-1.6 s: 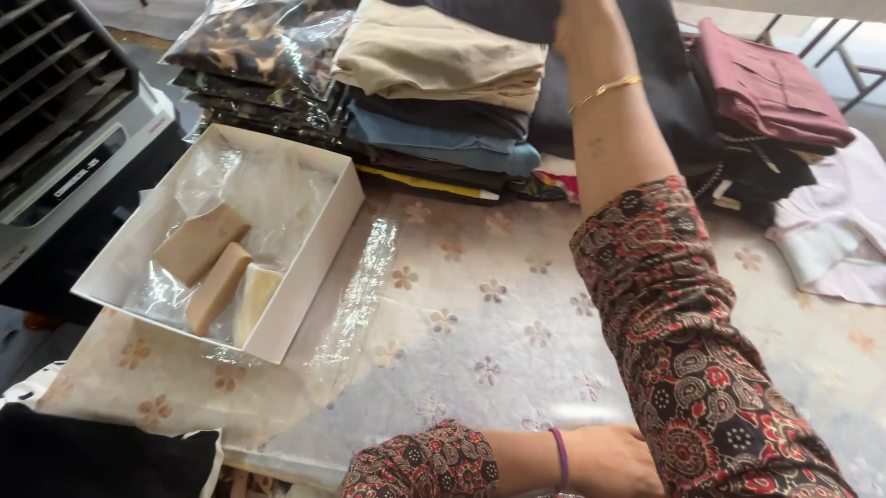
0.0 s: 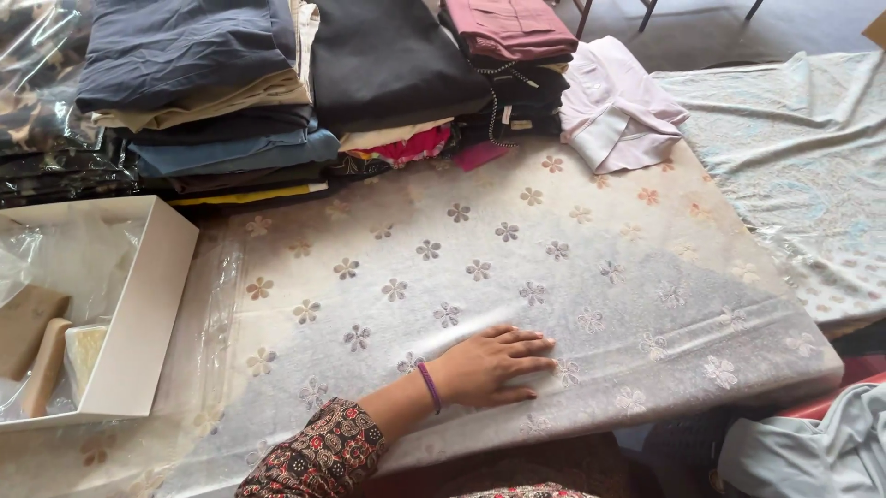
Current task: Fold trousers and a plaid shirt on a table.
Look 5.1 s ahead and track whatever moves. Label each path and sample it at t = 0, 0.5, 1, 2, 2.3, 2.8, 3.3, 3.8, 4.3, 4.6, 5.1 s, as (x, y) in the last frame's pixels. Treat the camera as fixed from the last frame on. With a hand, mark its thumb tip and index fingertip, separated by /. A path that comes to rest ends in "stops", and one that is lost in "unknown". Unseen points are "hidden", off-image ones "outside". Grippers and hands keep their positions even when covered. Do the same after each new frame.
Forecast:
blue and white plaid shirt: hidden hidden outside (649, 288) (656, 287) (635, 285) (542, 335) (693, 392) (462, 319) (434, 313) (441, 302)
left hand: (534, 396)/(554, 362) (533, 393)/(552, 360) (536, 396)/(556, 358) (510, 336)/(486, 267) (491, 317)/(474, 273) (369, 239)/(371, 214) (240, 356)/(243, 310) outside outside/(221, 495) (258, 458)/(198, 444) (299, 235)/(262, 228)

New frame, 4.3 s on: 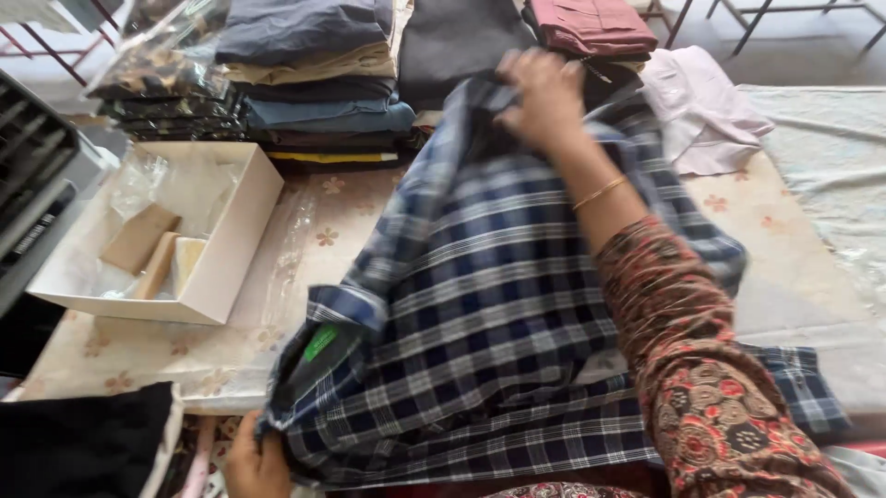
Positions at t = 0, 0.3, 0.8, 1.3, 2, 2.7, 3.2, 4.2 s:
blue and white plaid shirt: (505, 297) (480, 293) (489, 284) (488, 294) (495, 288) (500, 299) (515, 311) (516, 301)
left hand: (274, 421)/(273, 413) (308, 380)/(265, 354) (370, 203)/(340, 194) (316, 171)/(313, 172) (313, 190)/(317, 194) (320, 185)/(319, 186) (321, 181)/(317, 186) (373, 160)/(367, 160)
right hand: (512, 92)/(527, 55) (486, 221)/(482, 185) (545, 208)/(561, 178) (546, 229)/(563, 201) (585, 206)/(607, 178) (708, 324)/(719, 304) (640, 230)/(637, 214) (642, 164)/(651, 158)

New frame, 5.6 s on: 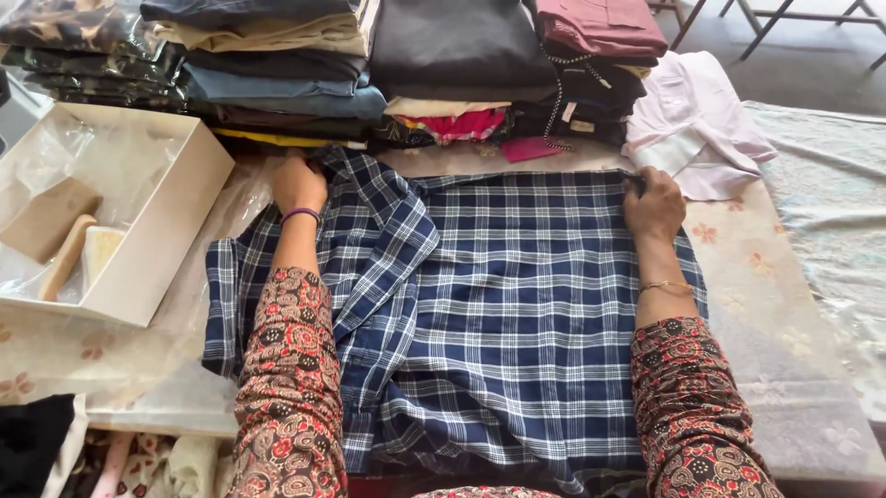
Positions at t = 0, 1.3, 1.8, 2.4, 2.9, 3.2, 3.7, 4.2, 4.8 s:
blue and white plaid shirt: (478, 318) (477, 312) (473, 309) (465, 301) (465, 301) (465, 301) (465, 301) (465, 301) (468, 313)
left hand: (313, 161)/(303, 159) (321, 162)/(317, 151) (340, 176)/(324, 151) (355, 183)/(331, 146) (342, 183)/(330, 180) (333, 207)/(325, 179) (336, 208)/(324, 179) (363, 223)/(354, 222) (202, 232)/(201, 222)
right hand: (628, 179)/(639, 174) (641, 180)/(647, 177) (637, 179)/(644, 172) (582, 214)/(598, 184) (610, 211)/(628, 182) (610, 211)/(629, 183) (609, 208)/(631, 180) (607, 212)/(627, 185) (604, 213)/(626, 188)

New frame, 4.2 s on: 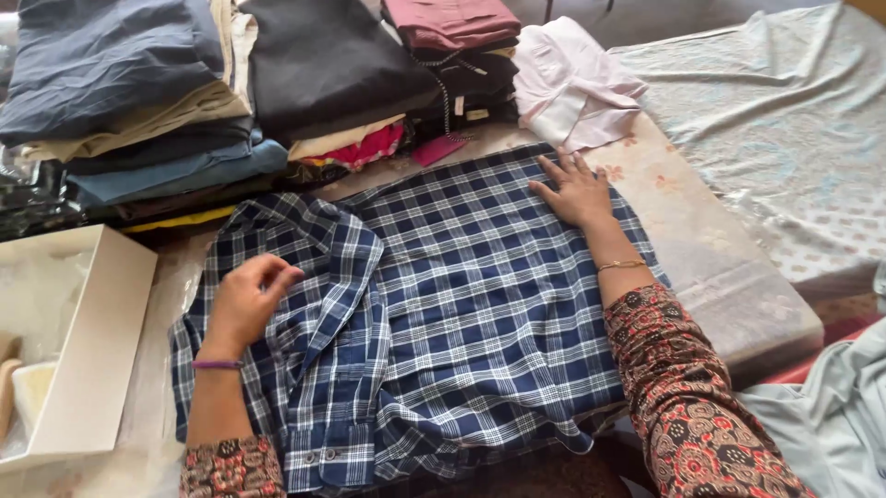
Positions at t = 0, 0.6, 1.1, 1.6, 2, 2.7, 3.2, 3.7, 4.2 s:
blue and white plaid shirt: (432, 315) (426, 324) (441, 340) (435, 342) (430, 336) (415, 326) (408, 299) (414, 304) (429, 317)
left hand: (299, 271)/(291, 273) (122, 334)/(119, 324) (252, 422)/(263, 380) (220, 288)/(181, 260) (207, 251)/(155, 252) (186, 247)/(185, 247) (207, 219)/(200, 221) (232, 273)/(215, 253) (235, 270)/(203, 260)
right hand: (529, 189)/(540, 158) (527, 190)/(540, 162) (536, 193)/(516, 181) (558, 205)/(548, 197) (542, 193)/(553, 179) (554, 177)/(563, 171) (541, 132)/(535, 127) (533, 201)/(529, 195) (514, 215)/(526, 202)

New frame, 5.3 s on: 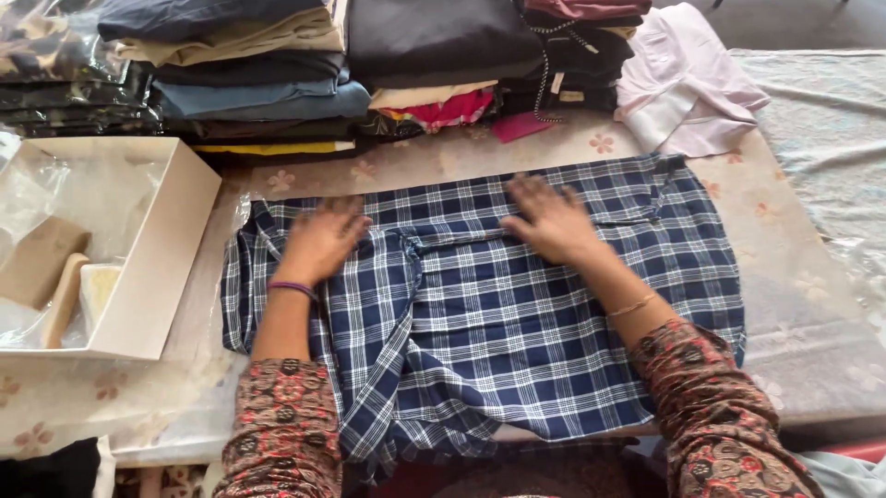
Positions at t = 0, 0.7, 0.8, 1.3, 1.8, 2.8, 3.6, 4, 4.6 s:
left hand: (366, 221)/(359, 195) (335, 227)/(309, 196) (334, 229)/(309, 196) (331, 227)/(309, 195) (321, 212)/(315, 193) (307, 233)/(311, 221) (439, 265)/(442, 252) (426, 259)/(422, 253) (318, 224)/(310, 208)
right hand: (504, 221)/(513, 180) outside/(337, 489) outside/(378, 489) (356, 494)/(349, 487) (624, 211)/(670, 148) (678, 164)/(684, 158) (694, 164)/(698, 155) (694, 176)/(708, 167) (679, 181)/(693, 149)

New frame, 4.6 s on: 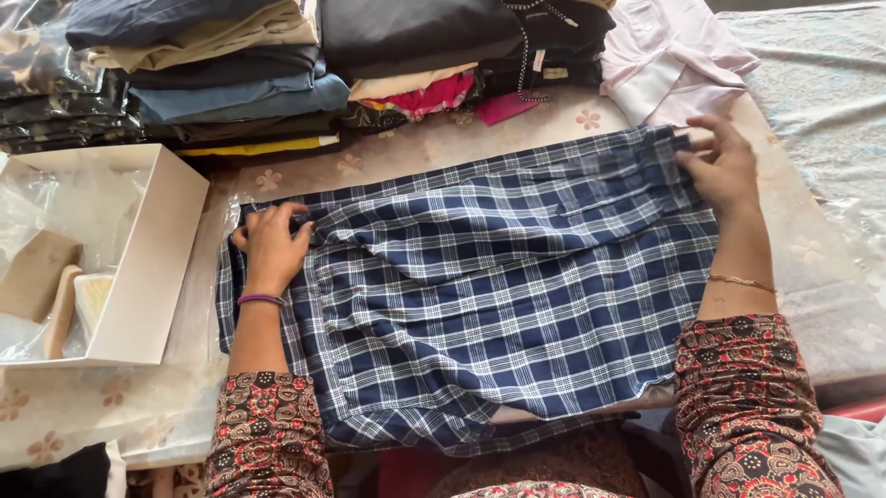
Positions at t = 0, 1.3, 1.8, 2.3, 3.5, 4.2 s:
blue and white plaid shirt: (485, 288) (494, 293) (470, 320) (490, 304) stops
left hand: (312, 227)/(303, 211) (338, 211)/(314, 188) (359, 230)/(345, 188) (311, 247)/(288, 200) (405, 269)/(370, 204) (391, 248)/(363, 203)
right hand: (676, 160)/(690, 126) (682, 131)/(695, 90) (422, 221)/(419, 133) (436, 281)/(434, 218) (426, 259)/(425, 209) (429, 251)/(420, 214)

